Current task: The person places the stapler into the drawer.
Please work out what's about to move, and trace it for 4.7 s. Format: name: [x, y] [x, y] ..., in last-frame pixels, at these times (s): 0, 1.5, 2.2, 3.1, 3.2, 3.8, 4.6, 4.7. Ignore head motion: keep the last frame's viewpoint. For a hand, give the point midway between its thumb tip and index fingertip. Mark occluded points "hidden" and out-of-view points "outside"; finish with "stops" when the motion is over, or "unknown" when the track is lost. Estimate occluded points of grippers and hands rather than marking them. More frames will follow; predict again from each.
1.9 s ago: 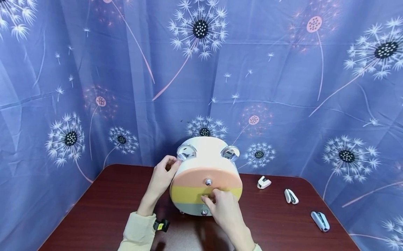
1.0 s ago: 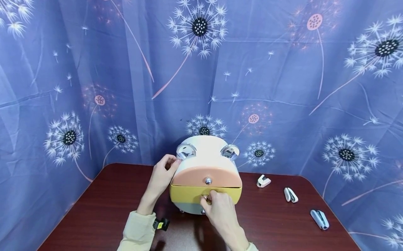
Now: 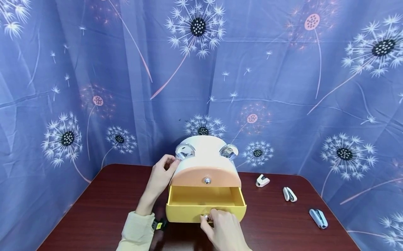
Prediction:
right hand: [209, 222] [210, 239] [234, 231] [280, 192] [284, 191] [303, 196] [313, 208] [314, 209]

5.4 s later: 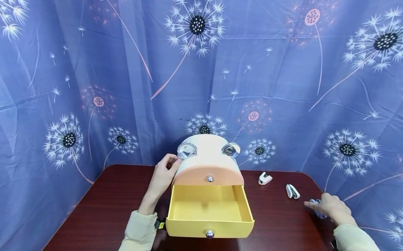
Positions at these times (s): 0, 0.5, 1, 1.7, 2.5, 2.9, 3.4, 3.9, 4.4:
blue stapler: [318, 208] [304, 188] [288, 184] [253, 191] [212, 199] [198, 206] [187, 211] [185, 212] [187, 209]
right hand: [315, 206] [304, 191] [286, 187] [251, 195] [212, 203] [201, 208] [190, 211] stops

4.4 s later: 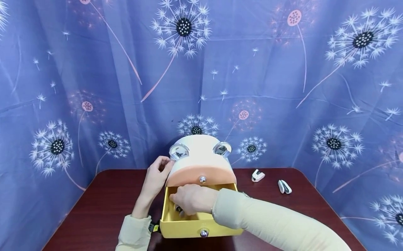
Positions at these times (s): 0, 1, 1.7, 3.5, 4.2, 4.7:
right hand: [182, 210] [203, 196] [253, 166] [281, 185] [287, 188] [286, 181]

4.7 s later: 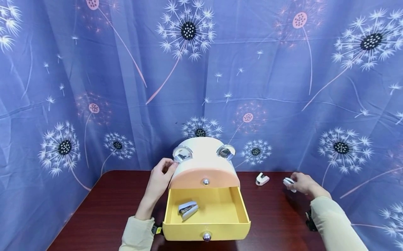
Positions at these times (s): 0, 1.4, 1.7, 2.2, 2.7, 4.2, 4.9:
white stapler: [290, 184] [268, 164] [257, 170] [235, 187] [215, 204] [205, 211] [208, 210]
right hand: [291, 185] [267, 167] [256, 173] [235, 190] [215, 206] [206, 214] [233, 198]

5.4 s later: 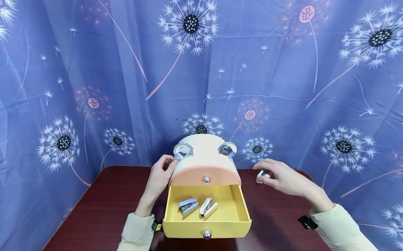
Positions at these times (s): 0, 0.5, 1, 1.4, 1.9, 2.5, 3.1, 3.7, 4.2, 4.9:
pinkish-white stapler: [262, 177] [262, 177] [262, 177] [260, 176] [260, 176] [263, 175] [264, 170] [260, 169] [252, 177] [232, 200]
right hand: [257, 173] [260, 169] [261, 169] [261, 173] [261, 175] [263, 175] [262, 168] [258, 166] [250, 177] [228, 200]

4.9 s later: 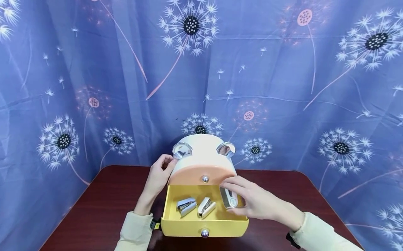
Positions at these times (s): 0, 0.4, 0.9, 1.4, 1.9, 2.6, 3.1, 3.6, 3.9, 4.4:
yellow drawer: [205, 217] [205, 217] [205, 217] [205, 217] [205, 217] [205, 217] [204, 216] [205, 212] [205, 206] [203, 197]
pinkish-white stapler: [229, 197] [225, 206] [222, 208] [224, 210] [216, 200] stops
right hand: [226, 199] [221, 208] [222, 209] [220, 210] [215, 207] [207, 232] [208, 242] [208, 235] [206, 223] [204, 210]

